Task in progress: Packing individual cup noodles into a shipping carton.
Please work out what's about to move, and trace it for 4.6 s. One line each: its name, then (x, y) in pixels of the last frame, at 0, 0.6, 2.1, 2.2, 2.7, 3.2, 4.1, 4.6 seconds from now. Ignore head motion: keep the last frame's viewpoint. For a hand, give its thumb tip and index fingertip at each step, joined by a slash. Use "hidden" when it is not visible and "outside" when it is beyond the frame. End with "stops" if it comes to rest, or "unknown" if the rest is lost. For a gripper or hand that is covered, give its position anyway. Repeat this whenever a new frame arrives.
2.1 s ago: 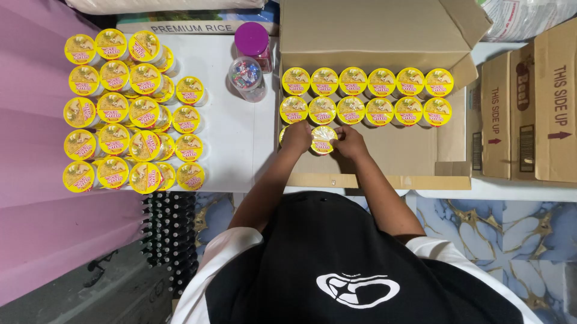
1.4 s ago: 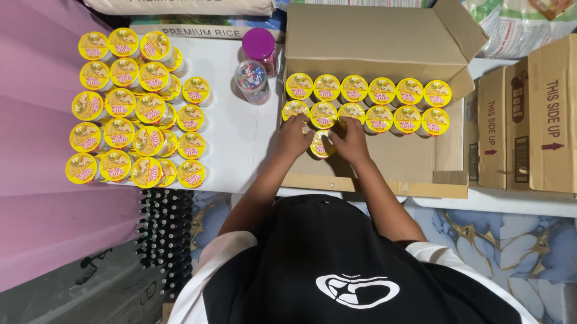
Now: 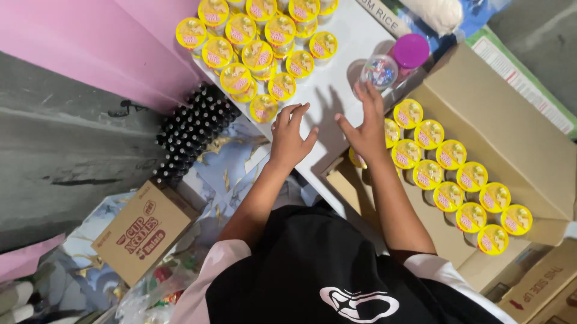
yellow-lidded noodle cup: (299, 64) (307, 75) (339, 83) (347, 89) (387, 137) (426, 181) (466, 227) (478, 239)
yellow-lidded noodle cup: (323, 46) (330, 56) (372, 70) (380, 79) (414, 149) (435, 196) (467, 236) (472, 239)
left hand: (315, 132)/(307, 104) (309, 72)/(309, 46) (338, 88)/(339, 52) (350, 97)/(351, 62) (409, 165)/(422, 129) (448, 221)/(479, 185) (473, 259)/(532, 240) (484, 272)/(545, 246)
right hand: (338, 117)/(357, 84) (322, 59)/(320, 29) (355, 81)/(365, 38) (364, 96)/(380, 52) (426, 184)/(467, 153) (462, 242)/(510, 223) (486, 276)/(562, 277) (501, 286)/outside

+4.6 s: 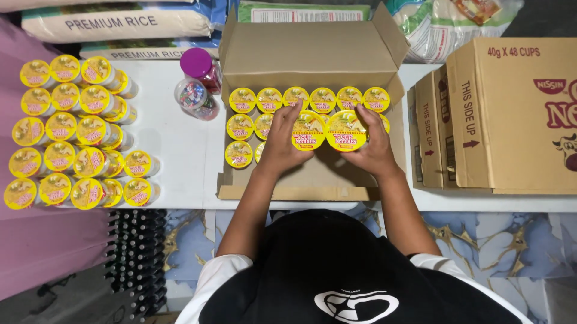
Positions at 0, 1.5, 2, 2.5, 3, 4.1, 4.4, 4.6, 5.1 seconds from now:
yellow-lidded noodle cup: (307, 131) (284, 153) stops
yellow-lidded noodle cup: (346, 131) (317, 141) (318, 143) (318, 144) (315, 137) (315, 152) stops
left hand: (310, 150)/(300, 101) (280, 169)/(281, 142) (279, 166)/(283, 139) (287, 170)/(285, 135) (308, 135)/(307, 129) (306, 147)/(303, 145) stops
right hand: (338, 147)/(360, 107) (310, 160)/(325, 118) (310, 163)/(325, 120) (310, 164)/(326, 120) (310, 160)/(331, 121) (323, 153)/(323, 147) stops

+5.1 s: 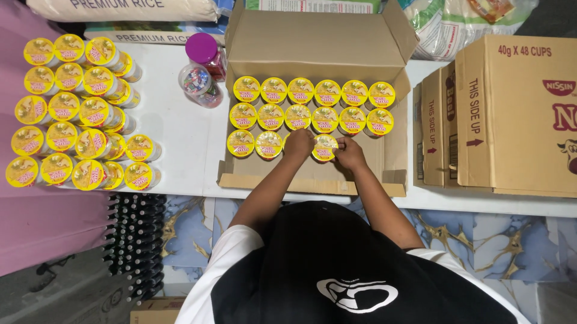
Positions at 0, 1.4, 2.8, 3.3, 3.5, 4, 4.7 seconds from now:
yellow-lidded noodle cup: (325, 148) (294, 144) stops
yellow-lidded noodle cup: (139, 176) (139, 176) (140, 161) (143, 149) (161, 140) (279, 123) (314, 123)
yellow-lidded noodle cup: (141, 148) (141, 148) (146, 137) (164, 117) (193, 111) (315, 108) (350, 134)
left hand: (316, 141)/(312, 141) (131, 192)/(97, 188) (118, 160)/(85, 160) (126, 152)/(88, 147) (152, 146)/(105, 132) (280, 140)/(258, 100) (318, 139)/(308, 101)
right hand: (333, 149)/(335, 142) (125, 177)/(90, 143) (108, 142)/(88, 119) (127, 132)/(98, 99) (162, 131)/(135, 96) (295, 121)/(303, 87) (340, 144)/(355, 108)

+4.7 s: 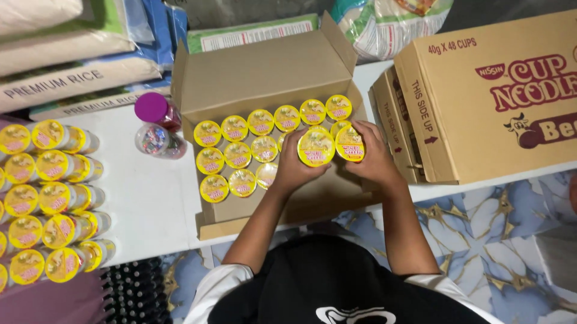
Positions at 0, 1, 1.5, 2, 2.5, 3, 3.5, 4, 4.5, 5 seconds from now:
yellow-lidded noodle cup: (316, 147) (328, 156) (328, 163) (328, 161) (327, 159) (328, 160) (325, 159) (323, 160) (325, 161) (307, 163)
yellow-lidded noodle cup: (351, 143) (362, 142) (361, 142) (358, 145) (355, 147) (351, 153) (349, 156) (350, 156) (349, 156) (339, 152)
left hand: (327, 165)/(307, 131) (340, 168)/(318, 141) (337, 178)/(321, 150) (336, 176)/(319, 152) (354, 148)/(347, 140) (347, 151)/(345, 152) (342, 156)/(341, 155) (342, 158)/(336, 152) (328, 178)/(323, 172) (291, 178)/(270, 156)
right hand: (350, 162)/(355, 123) (368, 160)/(365, 124) (363, 158)/(366, 123) (360, 162)/(364, 127) (361, 168)/(361, 132) (362, 177)/(352, 140) (360, 178)/(350, 143) (359, 177)/(347, 146) (359, 182)/(346, 146) (315, 171)/(313, 132)

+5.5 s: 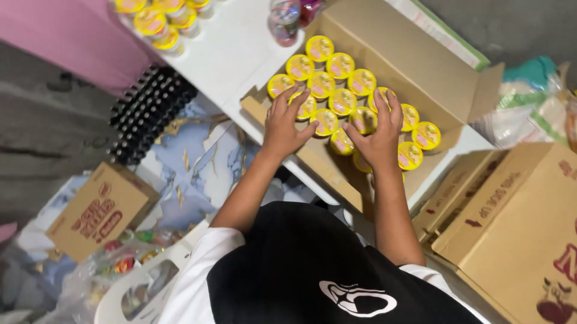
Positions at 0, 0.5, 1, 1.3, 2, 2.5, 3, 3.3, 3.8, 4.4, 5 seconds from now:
yellow-lidded noodle cup: (151, 21) (151, 21) (151, 21) (151, 21) (182, 32) (192, 39) (189, 23) (220, 25) (282, 63) (314, 76) (306, 91)
yellow-lidded noodle cup: (170, 4) (170, 4) (170, 4) (170, 4) (201, 9) (211, 20) (216, 5) (254, 10) (316, 65) (343, 89) (342, 98)
left hand: (316, 124)/(308, 91) (226, 107)/(203, 77) (197, 82)/(171, 50) (186, 64)/(155, 35) (171, 12)/outside (175, 14)/outside outside (206, 3)/outside (279, 58)/(271, 14) (308, 73)/(315, 33) (298, 94)/(311, 52)
right hand: (346, 128)/(377, 93) (260, 105)/(273, 64) (233, 79)/(243, 35) (213, 53)/(213, 7) (182, 8)/outside (187, 11)/outside outside outside (294, 55)/(318, 31) (325, 76)/(355, 59) (318, 86)/(356, 71)

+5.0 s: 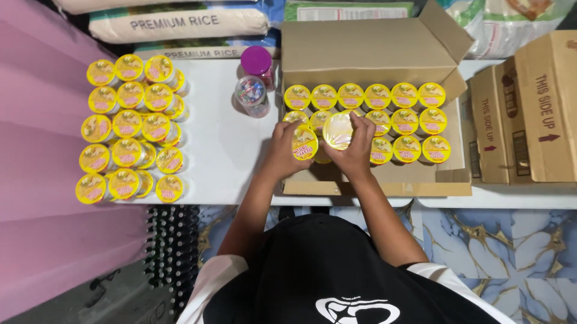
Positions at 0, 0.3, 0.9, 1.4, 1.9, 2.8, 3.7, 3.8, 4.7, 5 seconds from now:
yellow-lidded noodle cup: (303, 143) (301, 159) (301, 162) (304, 171) (305, 172) (300, 172) (295, 173) (295, 173) (290, 171) hidden
yellow-lidded noodle cup: (340, 131) (339, 135) (340, 138) (338, 140) (332, 142) (334, 152) (346, 170) (345, 170) (332, 166) (327, 169)
left hand: (311, 162)/(299, 122) (306, 179)/(304, 143) (304, 180)/(306, 150) (297, 177)/(303, 162) (309, 176)/(312, 164) (299, 177)/(314, 164) (310, 182)/(314, 175) (305, 182)/(308, 175) (323, 162)/(321, 158) (318, 166)/(317, 163)
right hand: (323, 144)/(352, 114) (321, 147)/(351, 120) (324, 149)/(353, 122) (322, 151)/(350, 125) (318, 154)/(346, 126) (322, 163)/(343, 136) (337, 173)/(360, 158) (335, 173)/(359, 158) (320, 181)/(346, 156) (339, 166)/(339, 159)

